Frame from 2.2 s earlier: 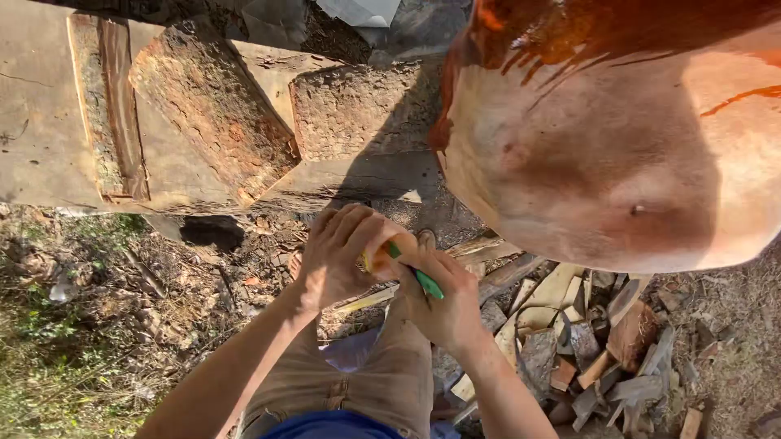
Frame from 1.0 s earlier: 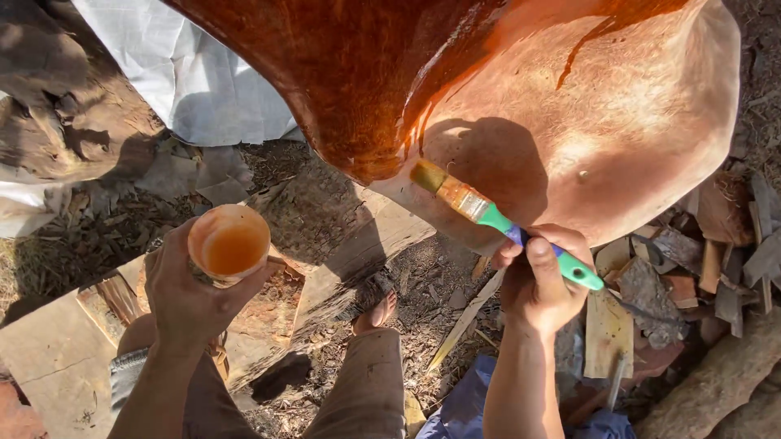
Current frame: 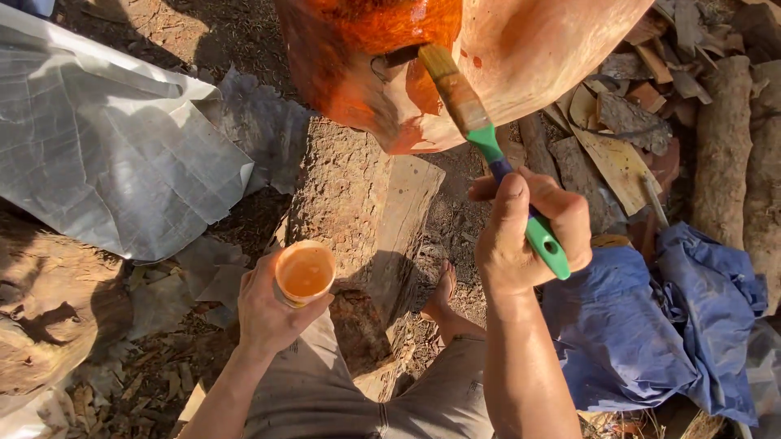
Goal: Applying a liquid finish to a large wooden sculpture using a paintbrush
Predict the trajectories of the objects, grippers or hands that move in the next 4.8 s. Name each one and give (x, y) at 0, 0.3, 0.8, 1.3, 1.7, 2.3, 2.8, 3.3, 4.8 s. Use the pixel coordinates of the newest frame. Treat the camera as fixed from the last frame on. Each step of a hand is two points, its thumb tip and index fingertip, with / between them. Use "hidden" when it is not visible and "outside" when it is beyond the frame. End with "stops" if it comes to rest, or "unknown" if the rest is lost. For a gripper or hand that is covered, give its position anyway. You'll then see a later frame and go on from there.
small plastic cup with yellow label: (303, 274) (318, 273) (309, 289) (318, 255) (313, 231) (340, 223) (338, 218) (338, 220) (302, 194)
green-handled paintbrush: (488, 146) (449, 132) (445, 130) (479, 136) (445, 180) (453, 170) (436, 168) (374, 237) (420, 184)
left hand: (324, 295)/(290, 256) (334, 296)/(306, 254) (332, 310)/(294, 267) (341, 275)/(302, 237) (336, 256)/(303, 221) (355, 216)/(356, 240) (347, 240)/(326, 225) (337, 226)/(325, 200) (324, 210)/(285, 187)
right hand: (507, 174)/(509, 181) (471, 159)/(462, 171) (460, 183)/(457, 184) (503, 190)/(500, 182) (444, 197)/(443, 194) (455, 189)/(449, 188) (446, 204)/(443, 195) (387, 252)/(388, 244) (427, 223)/(413, 216)

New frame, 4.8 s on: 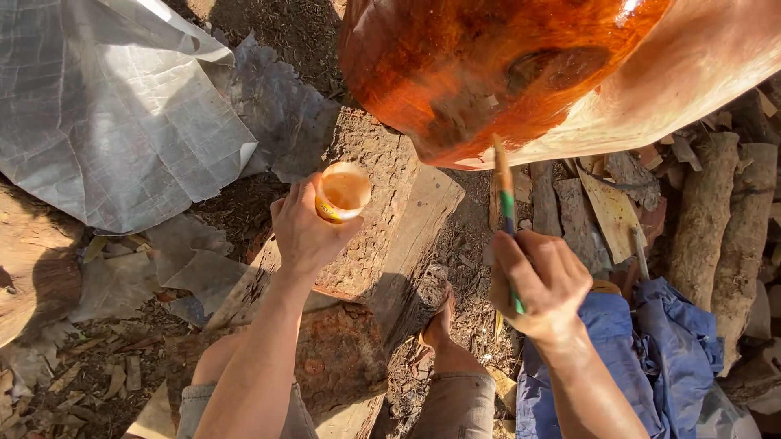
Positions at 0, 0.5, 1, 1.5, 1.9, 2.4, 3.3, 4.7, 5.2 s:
small plastic cup with yellow label: (342, 193) (334, 196) (341, 195) (345, 196) (340, 199) (338, 202) (331, 198) (311, 194) (301, 194)
green-handled paintbrush: (506, 210) (472, 196) (453, 156) (556, 183) (512, 176) (532, 193) (441, 165) (430, 83) outside
left hand: (363, 215)/(324, 181) (353, 218)/(316, 180) (359, 216)/(324, 179) (363, 218)/(329, 177) (354, 220)/(327, 187) (358, 222)/(327, 184) (345, 223)/(321, 181) (327, 223)/(297, 171) (319, 218)/(285, 171)
right hand: (506, 255)/(492, 244) (469, 230)/(457, 221) (452, 182)/(439, 174) (547, 237)/(529, 227) (521, 215)/(498, 204) (530, 234)/(508, 224) (462, 223)/(436, 216) (441, 164)/(436, 160) outside

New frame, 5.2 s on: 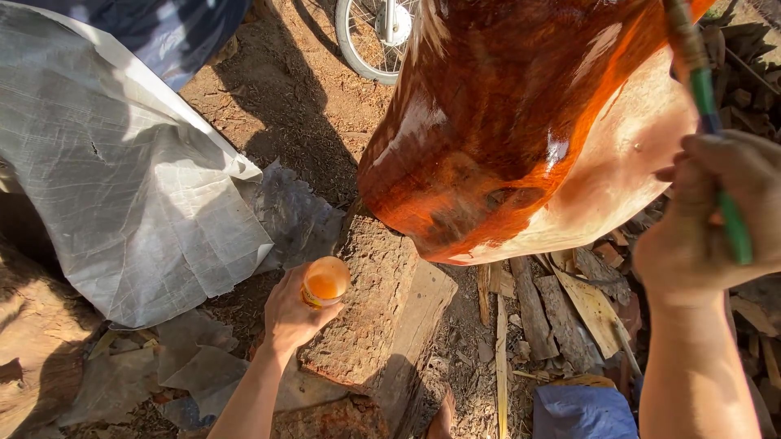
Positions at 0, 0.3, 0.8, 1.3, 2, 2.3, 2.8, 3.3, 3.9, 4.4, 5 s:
small plastic cup with yellow label: (325, 282) (326, 283) (326, 284) (333, 290) (344, 298) (349, 301) (355, 314) (376, 329) (493, 314) (630, 190) (609, 245)
green-handled paintbrush: (704, 100) (541, 209) (402, 218) (491, 249) (514, 298) (454, 293) (485, 304) (613, 293) (629, 307) outside outside
left hand: (339, 302)/(313, 263) (341, 301)/(314, 263) (340, 304)/(315, 265) (346, 312)/(323, 272) (357, 320)/(334, 282) (364, 322)/(338, 286) (365, 337)/(349, 298) (388, 357)/(363, 307) (506, 332)/(487, 289) (651, 216)/(616, 174) (639, 265)/(584, 236)
right hand: (706, 154)/(698, 147) (552, 253)/(541, 256) (389, 253)/(397, 239) (473, 284)/(473, 281) (506, 332)/(499, 327) (453, 313)/(448, 310) (492, 344)/(488, 339) (603, 322)/(599, 316) (668, 322)/(644, 320) outside outside

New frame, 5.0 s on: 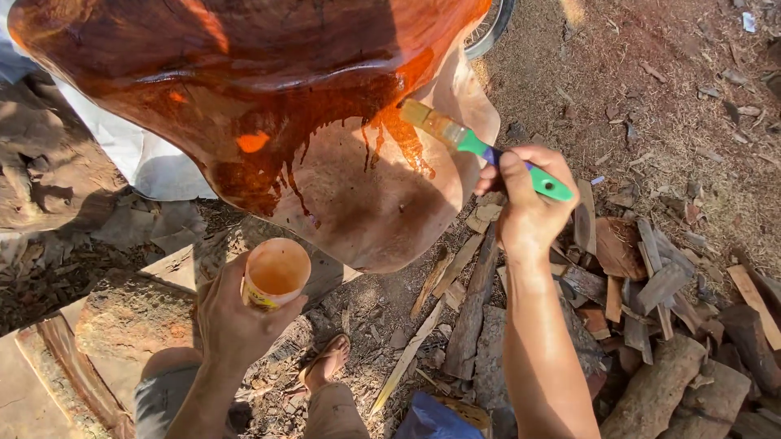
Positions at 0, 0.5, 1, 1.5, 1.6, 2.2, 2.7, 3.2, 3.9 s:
small plastic cup with yellow label: (276, 274) (276, 324) (253, 365) (332, 355) (332, 357) (350, 320) (320, 295) (308, 292) (370, 257)
green-handled paintbrush: (475, 145) (477, 179) (436, 272) (543, 179) (506, 208) (524, 213) (434, 251) (375, 291) (510, 217)
left hand: (298, 301)/(253, 258) (296, 351)/(256, 303) (278, 389)/(231, 345) (364, 366)/(305, 343) (364, 370)/(310, 348) (372, 333)/(325, 309) (343, 310)/(301, 277) (324, 311)/(293, 271) (394, 275)/(352, 240)
right hand: (506, 157)/(509, 156) (504, 178)/(500, 178) (440, 306)/(432, 305) (559, 204)/(560, 197) (520, 236)/(514, 236) (542, 244)/(529, 243) (446, 273)/(436, 270) (383, 325)/(369, 319) (538, 245)/(527, 242)

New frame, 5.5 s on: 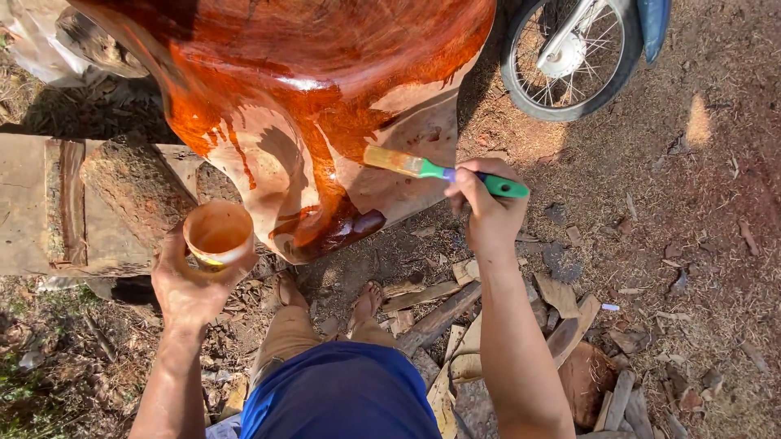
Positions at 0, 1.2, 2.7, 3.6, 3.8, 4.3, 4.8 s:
small plastic cup with yellow label: (218, 237) (202, 252) (201, 261) (242, 268) (292, 268) (314, 232) (195, 214)
green-handled paintbrush: (436, 171) (361, 231) (452, 214) (389, 276) (398, 304) (409, 230) (486, 219)
left hand: (249, 253)/(200, 218) (236, 265)/(189, 237) (240, 271)/(195, 239) (269, 286)/(228, 242) (304, 294)/(274, 254) (324, 255)/(297, 210) (224, 240)/(178, 197)
right hand: (459, 172)/(457, 167) (378, 257)/(366, 249) (459, 236)/(452, 226) (407, 309)/(394, 300) (414, 330)/(410, 316) (431, 233)/(429, 225) (489, 235)/(484, 230)

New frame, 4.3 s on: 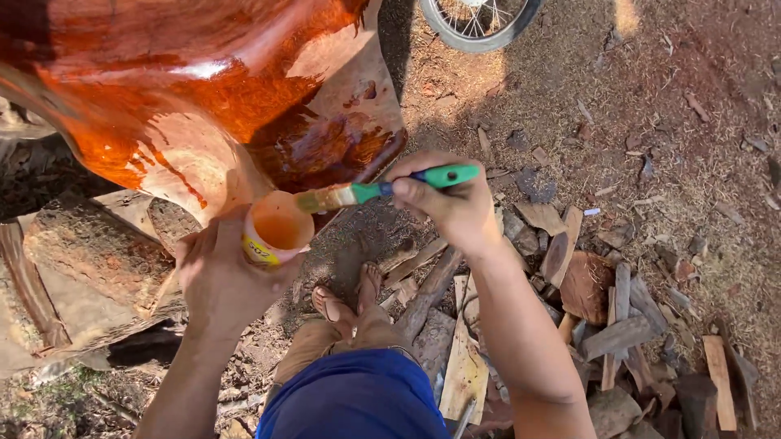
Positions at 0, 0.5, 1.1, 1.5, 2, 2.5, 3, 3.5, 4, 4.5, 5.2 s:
small plastic cup with yellow label: (277, 228) (148, 252) (157, 258) (144, 259) (164, 285) (158, 322) (159, 334) (151, 327) (134, 314) (117, 312) (226, 248)
green-handled paintbrush: (369, 191) (446, 159) (459, 153) (395, 192) (422, 128) (384, 140) (434, 91) (350, 134) (335, 140) (440, 67) outside
left hand: (297, 248)/(252, 211) (190, 268)/(123, 241) (213, 267)/(158, 251) (190, 253)/(146, 251) (220, 276)/(146, 270) (207, 301)/(141, 325) (209, 314)/(149, 342) (199, 320)/(136, 323) (175, 317)/(114, 315) (161, 313)/(98, 306) (272, 256)/(204, 255)
right hand: (391, 186)/(386, 180) (454, 174)/(447, 171) (472, 164)/(469, 161) (422, 208)/(410, 207) (444, 124)/(441, 120) (394, 161)/(388, 157) (442, 105)/(441, 101) (378, 151)/(374, 144) (356, 166)/(353, 156) (440, 99)/(438, 94) (509, 1)/outside

